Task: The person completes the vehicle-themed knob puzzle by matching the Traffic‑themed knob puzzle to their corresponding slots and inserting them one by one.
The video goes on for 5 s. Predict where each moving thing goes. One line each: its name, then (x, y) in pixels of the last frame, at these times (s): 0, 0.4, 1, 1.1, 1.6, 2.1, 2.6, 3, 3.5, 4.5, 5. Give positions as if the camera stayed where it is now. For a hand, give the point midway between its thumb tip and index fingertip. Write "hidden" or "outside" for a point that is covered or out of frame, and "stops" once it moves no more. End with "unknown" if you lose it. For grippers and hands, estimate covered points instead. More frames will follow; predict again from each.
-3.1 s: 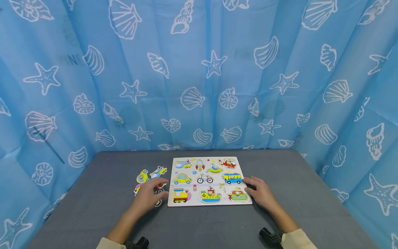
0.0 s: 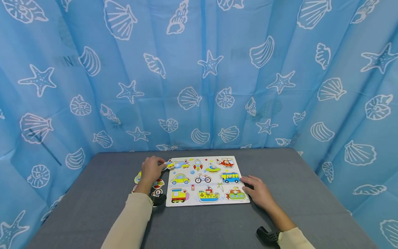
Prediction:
blue and yellow airplane puzzle piece: (171, 165) (174, 166) (181, 165) stops
left hand: (170, 164) (176, 164) (183, 163) (184, 163) (185, 163) (185, 162) (183, 162) (178, 166) (169, 173) (160, 181) (160, 183)

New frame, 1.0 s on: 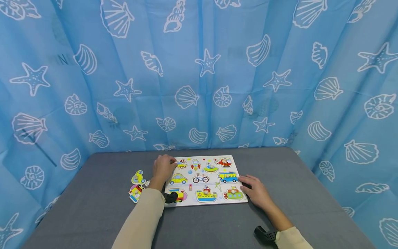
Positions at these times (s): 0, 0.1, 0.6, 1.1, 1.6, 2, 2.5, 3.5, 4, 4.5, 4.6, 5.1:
red-finned rocket puzzle piece: (147, 183) (147, 183) (147, 183) (147, 183) (147, 183) (147, 183) (147, 183) (147, 183) (147, 183) (159, 182) stops
left hand: (181, 163) (181, 163) (183, 163) (183, 162) (180, 162) (175, 166) (166, 173) (157, 181) stops

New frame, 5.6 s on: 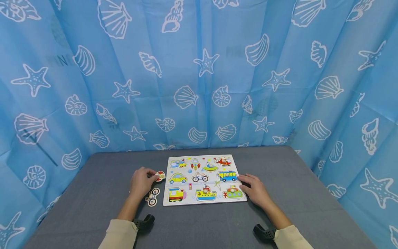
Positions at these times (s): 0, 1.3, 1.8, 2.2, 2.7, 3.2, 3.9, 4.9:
red-finned rocket puzzle piece: (159, 176) (176, 168) (183, 168) (187, 168) (191, 167) (193, 166) (195, 165) (195, 163)
left hand: (161, 175) (180, 165) (188, 165) (191, 165) (195, 164) (198, 164) (200, 163) (194, 163)

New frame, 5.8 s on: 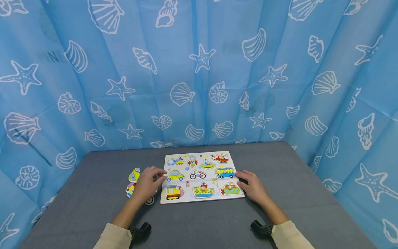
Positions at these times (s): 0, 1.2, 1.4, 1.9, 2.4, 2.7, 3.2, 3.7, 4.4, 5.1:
bicycle puzzle piece: (150, 199) (150, 199) (150, 199) (151, 195) (152, 191) (154, 190) (161, 188) (169, 184) (184, 178) (193, 176)
left hand: (170, 176) (153, 196) (152, 197) (152, 197) (154, 193) (156, 191) (163, 188) (171, 184) (187, 178) (196, 176)

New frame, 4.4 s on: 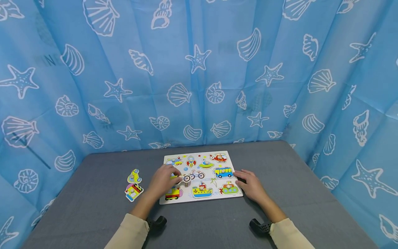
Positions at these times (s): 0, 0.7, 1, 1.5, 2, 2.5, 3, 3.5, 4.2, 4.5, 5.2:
bicycle puzzle piece: (182, 178) (191, 176) (194, 175) stops
left hand: (186, 178) (194, 176) (197, 175) (199, 174) (200, 175) (200, 174) (203, 181) (206, 188) (205, 189) (195, 187) (161, 183)

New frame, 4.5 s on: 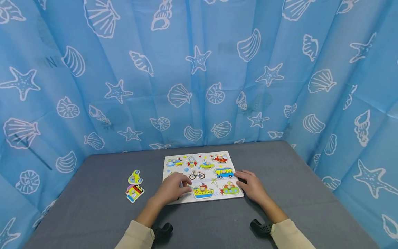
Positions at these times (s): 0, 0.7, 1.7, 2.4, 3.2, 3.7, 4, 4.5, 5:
red and yellow train puzzle piece: (135, 193) (135, 193) (135, 193) (135, 193) (143, 189) (154, 189) (159, 192) (165, 193) (166, 194)
left hand: (196, 187) (162, 184) (138, 193) (137, 194) (147, 191) (158, 192) (162, 192) (170, 192) (171, 194)

